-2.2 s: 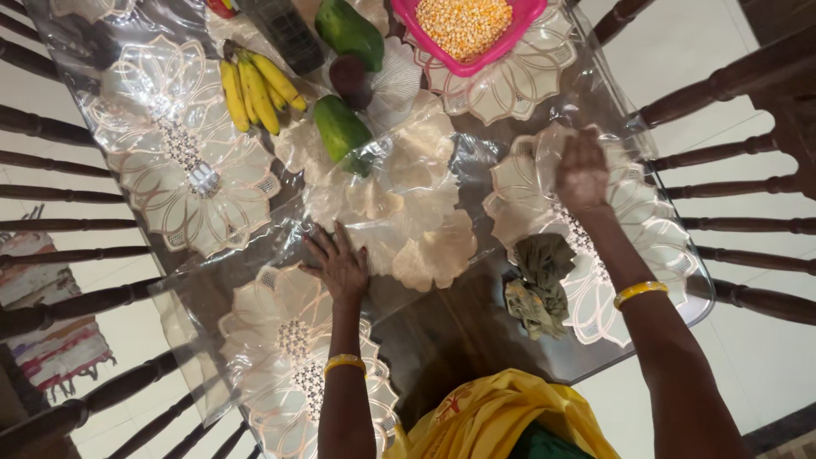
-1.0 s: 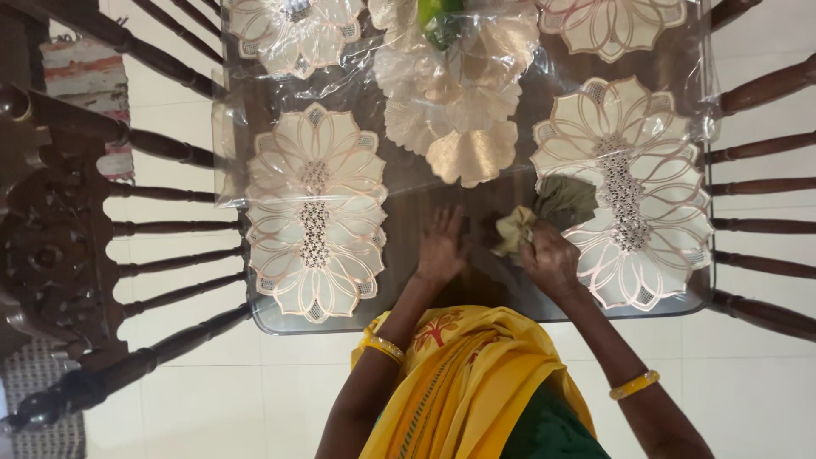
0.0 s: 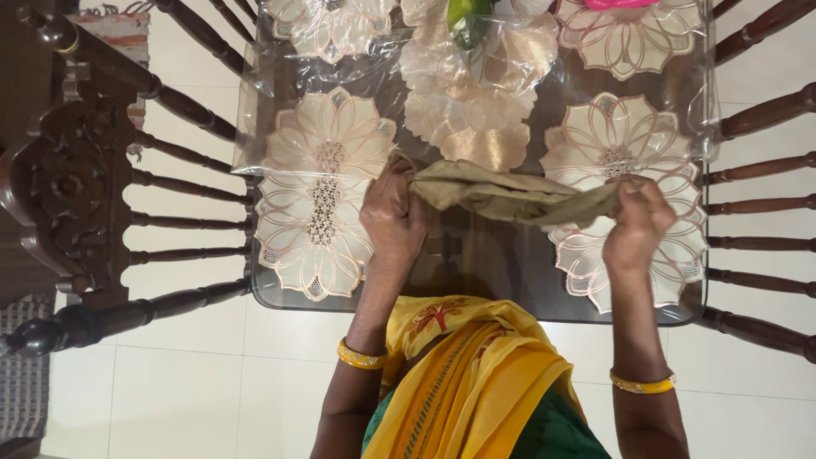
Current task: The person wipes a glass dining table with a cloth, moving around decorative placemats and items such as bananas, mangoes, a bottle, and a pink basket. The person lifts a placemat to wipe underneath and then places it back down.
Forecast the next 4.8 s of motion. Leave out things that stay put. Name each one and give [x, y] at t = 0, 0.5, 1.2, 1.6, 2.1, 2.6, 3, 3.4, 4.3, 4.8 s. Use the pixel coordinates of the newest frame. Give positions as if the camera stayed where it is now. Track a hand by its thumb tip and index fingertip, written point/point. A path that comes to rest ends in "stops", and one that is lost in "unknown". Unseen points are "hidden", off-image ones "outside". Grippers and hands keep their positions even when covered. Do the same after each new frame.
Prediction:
olive green cloth: [504, 195] [495, 215] [485, 187] [467, 192] [465, 207] [508, 196] [482, 209] [509, 179] [446, 143] [459, 151]
left hand: [407, 187]/[413, 171] [421, 159]/[429, 154] [423, 144]/[428, 122] [397, 164]/[377, 139] [382, 162]/[363, 138] [377, 160]/[352, 139] [368, 164]/[347, 142] [377, 158]/[348, 138] stops
right hand: [629, 186]/[615, 197] [541, 226]/[535, 203] [543, 140]/[541, 145] [468, 128]/[480, 109] [430, 141]/[423, 123] [503, 119]/[507, 104] [394, 126]/[382, 117] [525, 80]/[527, 64] [386, 124]/[377, 108] [407, 85]/[401, 68]

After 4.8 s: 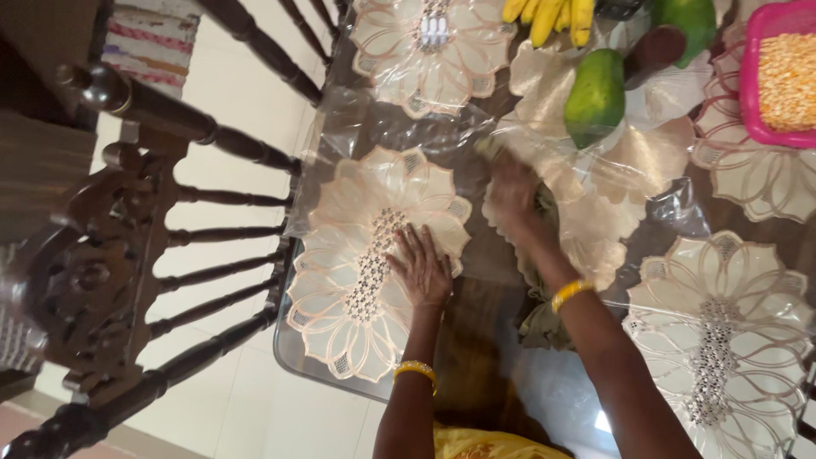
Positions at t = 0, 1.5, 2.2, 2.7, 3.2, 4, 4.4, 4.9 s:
olive green cloth: [535, 261] [624, 310] [604, 302] [596, 302] [601, 266] [601, 266] [596, 291] [582, 247]
green mango: [594, 97] [594, 97] [594, 97] [594, 97] [593, 91] [523, 54] [548, 53] [548, 53]
left hand: [445, 256]/[421, 227] [446, 256]/[423, 228] [470, 233]/[473, 204] [547, 239]/[545, 199] [553, 231]/[541, 190] [550, 225]/[533, 183] stops
right hand: [498, 179]/[496, 159] [607, 293]/[614, 284] [636, 222]/[637, 219] [608, 191]/[607, 172] [597, 111]/[634, 94] [532, 84]/[545, 29] [585, 214]/[600, 193] [597, 137]/[602, 118]

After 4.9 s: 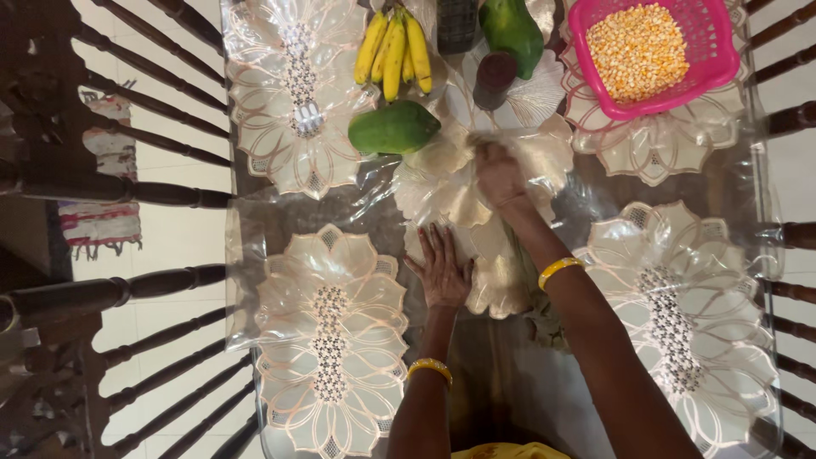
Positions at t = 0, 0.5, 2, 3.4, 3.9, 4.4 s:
olive green cloth: [520, 261] [498, 262] [526, 290] [606, 281] [587, 275] [585, 237]
left hand: [474, 261]/[444, 228] [473, 259]/[443, 227] [455, 254]/[434, 222] [449, 248]/[436, 216] [512, 222]/[483, 189] [529, 229]/[516, 188]
right hand: [487, 165]/[483, 147] [438, 205]/[430, 186] [471, 288]/[473, 278] [580, 240]/[584, 239] [575, 211]/[578, 198] [546, 172]/[552, 154]

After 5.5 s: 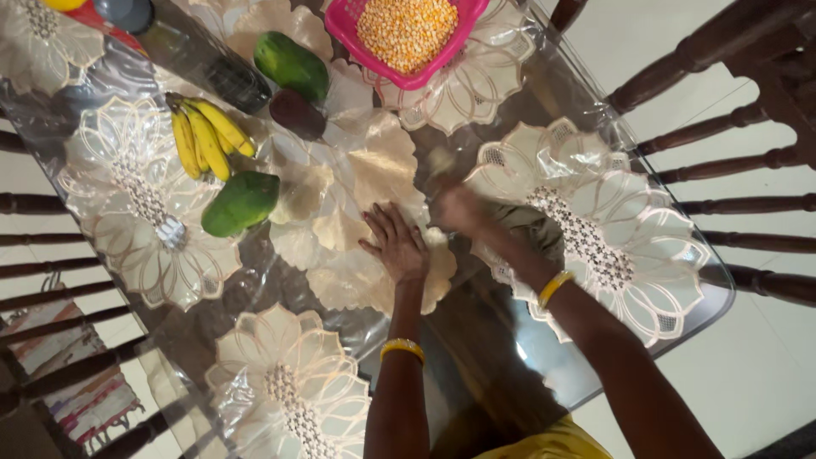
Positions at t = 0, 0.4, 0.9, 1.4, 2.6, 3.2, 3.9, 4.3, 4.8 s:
olive green cloth: [525, 232] [560, 219] [503, 296] [486, 279] [312, 368] [382, 284] [313, 336] [339, 320] [326, 349]
left hand: [417, 227]/[389, 203] [408, 237]/[383, 217] [408, 364]/[383, 341] [377, 419]/[330, 408] [380, 418]/[308, 403] [380, 410]/[305, 398] [383, 416]/[312, 396] [382, 415]/[308, 399] [371, 418]/[311, 428]
right hand: [442, 202]/[443, 198] [538, 204]/[540, 198] [427, 352]/[417, 339] [470, 254]/[464, 240] [334, 372]/[318, 370] [310, 254]/[304, 244] [290, 367]/[275, 379] [306, 320]/[288, 315] [325, 372]/[322, 352]

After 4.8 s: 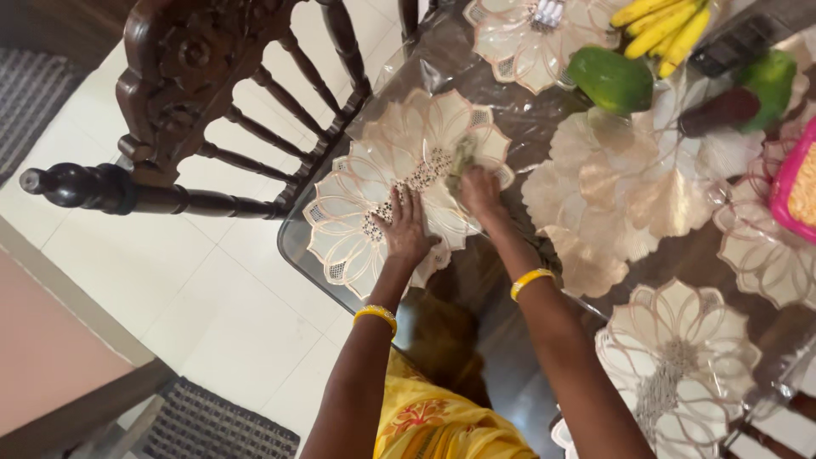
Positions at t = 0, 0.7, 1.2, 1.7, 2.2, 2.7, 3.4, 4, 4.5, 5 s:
olive green cloth: [469, 176] [518, 251] [505, 241] [528, 271] [559, 296] [584, 340] [574, 341] [588, 309] [560, 251] [564, 264]
clear plastic table cover: [612, 189] [612, 189] [612, 189] [612, 189] [612, 189] [612, 189] [612, 189] [618, 174] [627, 170] [619, 162]
left hand: [440, 240]/[413, 189] [401, 246]/[371, 191] [396, 248]/[369, 192] [400, 247]/[371, 191] [393, 249]/[367, 192] [397, 243]/[371, 191] [466, 242]/[489, 225] [530, 170]/[528, 168] [571, 142]/[564, 130] [504, 161]/[519, 124]
right hand: [448, 182]/[463, 173] [437, 201]/[433, 185] [467, 206]/[469, 201] [464, 226]/[466, 216] [556, 277]/[560, 274] [612, 337]/[615, 330] [571, 346]/[569, 333] [550, 245]/[551, 246] [506, 188]/[513, 175] [526, 194]/[534, 179]

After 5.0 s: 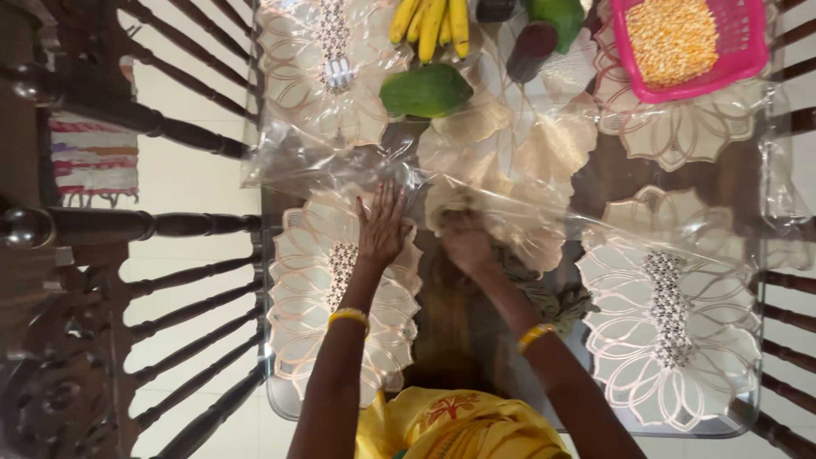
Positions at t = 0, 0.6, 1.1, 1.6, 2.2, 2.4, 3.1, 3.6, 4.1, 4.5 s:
olive green cloth: [523, 274] [499, 263] [562, 254] [541, 254] [515, 243] [553, 249] [572, 255] [547, 261] [620, 246] [560, 245]
left hand: [410, 225]/[399, 188] [408, 219]/[399, 186] [409, 217]/[401, 183] [405, 217]/[398, 184] [407, 218]/[399, 184] [408, 216]/[398, 182] [467, 234]/[465, 200] stops
right hand: [450, 235]/[447, 217] [419, 234]/[418, 214] [506, 222]/[515, 207] [507, 222]/[512, 201] [444, 228]/[439, 207] [524, 229]/[528, 215] [551, 237]/[554, 225] [488, 237]/[492, 220] [589, 228]/[610, 219] [503, 225]/[500, 205]

